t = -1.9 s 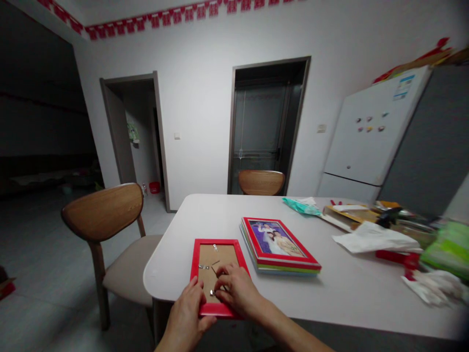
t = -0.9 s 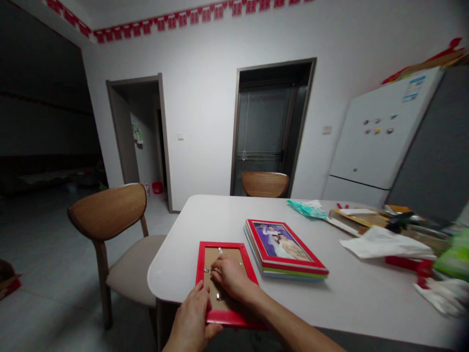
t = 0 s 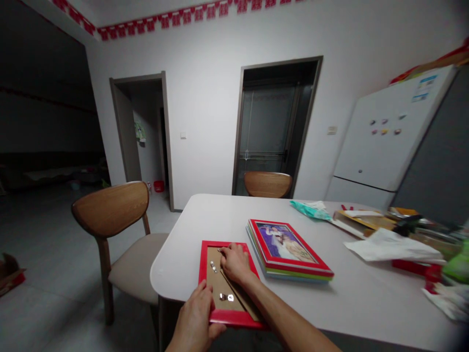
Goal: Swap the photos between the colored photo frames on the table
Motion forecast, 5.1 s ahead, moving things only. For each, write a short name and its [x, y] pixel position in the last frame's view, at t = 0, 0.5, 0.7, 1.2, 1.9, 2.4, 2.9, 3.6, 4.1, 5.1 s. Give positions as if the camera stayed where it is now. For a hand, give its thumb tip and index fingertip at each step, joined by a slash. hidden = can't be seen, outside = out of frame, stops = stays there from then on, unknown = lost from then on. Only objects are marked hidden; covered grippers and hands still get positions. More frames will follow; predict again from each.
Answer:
red photo frame: [229, 281] [225, 275] [230, 276] [234, 277] [231, 276] [230, 271] [237, 275] stops
brown frame backing board: [227, 280] [225, 273] [229, 272] [206, 254] [179, 275] [175, 274] stops
couple photo with white backing paper: hidden hidden hidden [236, 245] [236, 245] [226, 260] [202, 264] [205, 272] [204, 273] [206, 247]
left hand: [217, 327]/[212, 288] [217, 316]/[216, 291] [219, 319]/[217, 288] [192, 268]/[191, 260] [166, 281]/[165, 269] [246, 292]/[240, 265] [183, 271]/[174, 255] [186, 291]/[184, 273] [194, 307]/[204, 278] [187, 255]/[190, 249]
right hand: [223, 254]/[222, 251] [235, 287]/[234, 276] [240, 282]/[235, 268] [218, 265]/[215, 253] [260, 281]/[254, 266] [254, 268]/[255, 244] [266, 277]/[259, 259] [257, 277]/[253, 268] [244, 288]/[237, 281] [223, 257]/[216, 259]

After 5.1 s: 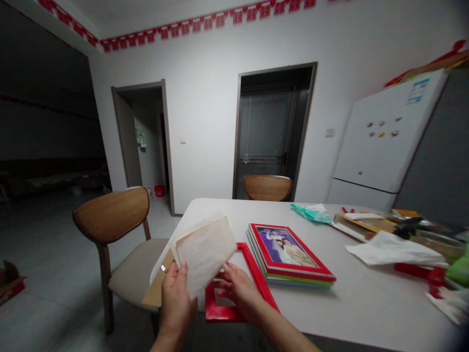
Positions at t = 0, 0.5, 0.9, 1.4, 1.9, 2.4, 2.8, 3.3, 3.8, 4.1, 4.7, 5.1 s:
brown frame backing board: [160, 284] [160, 284] [160, 284] [160, 284] [160, 284] [160, 284] [160, 284] [160, 284] [160, 284] [160, 284] [177, 281] [177, 271]
couple photo with white backing paper: [205, 253] [237, 272] [238, 271] [232, 275] [231, 278] [231, 278] [229, 278] [227, 275] [230, 278] [233, 280] stops
left hand: [187, 261]/[190, 255] [220, 301]/[216, 278] [220, 311]/[220, 287] [218, 313]/[221, 293] [223, 316]/[230, 297] [211, 330]/[223, 298] [206, 321]/[221, 308] [202, 313]/[217, 302] [206, 318]/[222, 306] [209, 326]/[225, 314] [158, 309]/[167, 287] [169, 294]/[169, 283]
right hand: [223, 263]/[216, 265] [247, 257]/[246, 244] [245, 257]/[241, 248] [235, 262]/[239, 243] [229, 288]/[228, 265] [222, 293]/[219, 274] [224, 304]/[218, 280] [228, 289]/[223, 278] [228, 295]/[220, 285] [219, 295]/[215, 286] [187, 315]/[188, 293] [194, 295]/[187, 277]

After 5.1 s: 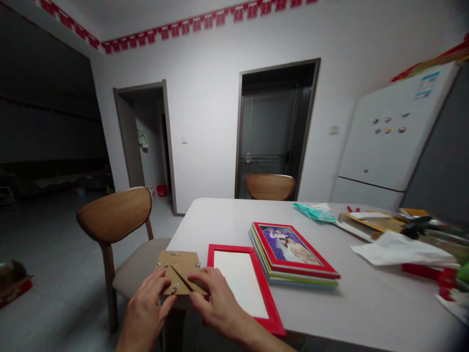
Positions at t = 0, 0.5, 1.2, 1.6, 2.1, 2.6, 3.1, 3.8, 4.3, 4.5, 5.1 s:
brown frame backing board: [179, 274] [238, 282] [233, 281] [234, 282] [234, 282] [235, 285] [236, 287] stops
left hand: [171, 295]/[171, 284] [234, 312]/[236, 294] [228, 330]/[225, 301] [230, 329]/[225, 302] [227, 331]/[225, 302] [231, 334]/[228, 305] [233, 337]/[229, 304] [227, 337]/[223, 299] [228, 341]/[225, 304] [229, 341]/[225, 303] [228, 341]/[222, 298]
right hand: [197, 296]/[190, 278] [258, 310]/[250, 292] [243, 307]/[235, 299] [238, 318]/[233, 318] [246, 283]/[245, 284] [250, 280]/[249, 284] [253, 283]/[250, 289] [235, 276]/[232, 281] [219, 276]/[219, 283] [226, 260]/[224, 261] [229, 254]/[231, 254]

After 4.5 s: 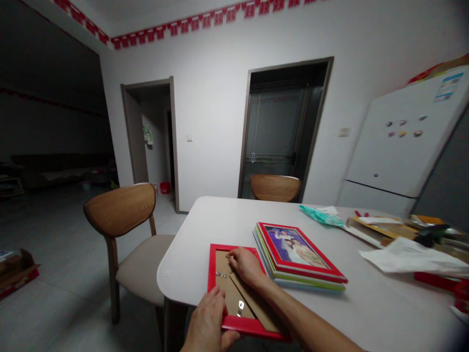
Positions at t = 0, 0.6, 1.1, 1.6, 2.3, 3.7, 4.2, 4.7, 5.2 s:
red photo frame: [240, 287] [240, 287] [242, 288] [243, 264] [231, 287] [262, 234] [235, 223] [245, 219] [245, 219]
brown frame backing board: [239, 286] [238, 287] [242, 288] [239, 262] hidden hidden hidden hidden hidden
couple photo with white backing paper: hidden hidden hidden hidden [231, 283] [262, 232] [235, 221] [246, 218] [246, 218]
stack of colored photo frames: [296, 255] [296, 255] [296, 255] [296, 255] [296, 255] [262, 256] [235, 244] [250, 243] [250, 243]
left hand: [232, 337]/[229, 300] [231, 338]/[225, 295] [239, 348]/[243, 310] [245, 300]/[242, 290] [207, 309]/[210, 314] [243, 260]/[240, 243] [215, 250]/[213, 237] [249, 225]/[227, 192] [220, 212]/[232, 239]
right hand: [230, 258]/[228, 259] [232, 252]/[234, 252] [238, 247]/[239, 257] [264, 256]/[260, 247] [253, 301]/[248, 283] [284, 247]/[284, 239] [258, 231]/[259, 227] [249, 228]/[254, 193] [262, 217]/[258, 243]

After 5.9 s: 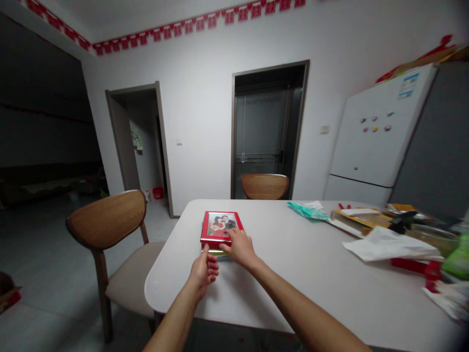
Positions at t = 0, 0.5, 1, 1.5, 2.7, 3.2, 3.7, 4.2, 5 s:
red photo frame: [221, 227] [231, 264] [244, 312] [241, 306] [237, 311] [238, 310] [239, 311] [242, 316] [247, 326]
brown frame backing board: hidden hidden [245, 313] [240, 302] [235, 310] [237, 308] [237, 308] [238, 309] [222, 287]
couple photo with white backing paper: [221, 225] [234, 261] hidden hidden hidden hidden hidden hidden [248, 341]
left hand: [208, 241]/[217, 260] [222, 262]/[220, 255] outside/[276, 330] outside/[257, 316] [213, 303]/[209, 280] stops
right hand: [222, 242]/[224, 236] [234, 263]/[234, 247] [259, 277]/[246, 267] [259, 291]/[248, 280] [221, 280]/[222, 282] [229, 272]/[225, 268] [253, 348]/[239, 329] [239, 322]/[235, 300] [233, 290]/[225, 269]

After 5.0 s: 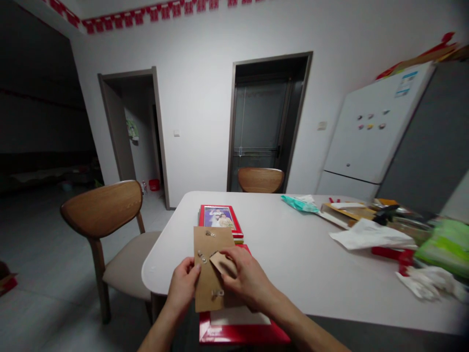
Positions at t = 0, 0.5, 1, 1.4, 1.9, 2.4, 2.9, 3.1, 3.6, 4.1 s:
red photo frame: [238, 303] [234, 291] [244, 286] [243, 281] [250, 288] [250, 290] [251, 296] [251, 296] [249, 291] [246, 291]
brown frame backing board: [216, 268] [175, 277] stops
couple photo with white backing paper: [238, 316] [238, 316] [241, 279] [226, 260] [209, 285] [211, 284] [210, 250] [230, 264] [251, 283] [249, 282]
left hand: [202, 264]/[204, 263] [160, 269]/[159, 273] [222, 293]/[218, 268] [236, 292]/[241, 266] [186, 301]/[182, 283] [204, 328]/[218, 294] [198, 268]/[198, 255] [217, 273]/[220, 261] [232, 326]/[225, 286] [237, 340]/[229, 293]
right hand: [226, 273]/[219, 254] [255, 274]/[252, 259] [258, 256]/[257, 243] [250, 255]/[248, 239] [265, 266]/[261, 259] [264, 268]/[263, 267] [236, 274]/[229, 273] [251, 258]/[244, 254] [259, 261]/[251, 253] [253, 258]/[246, 252]

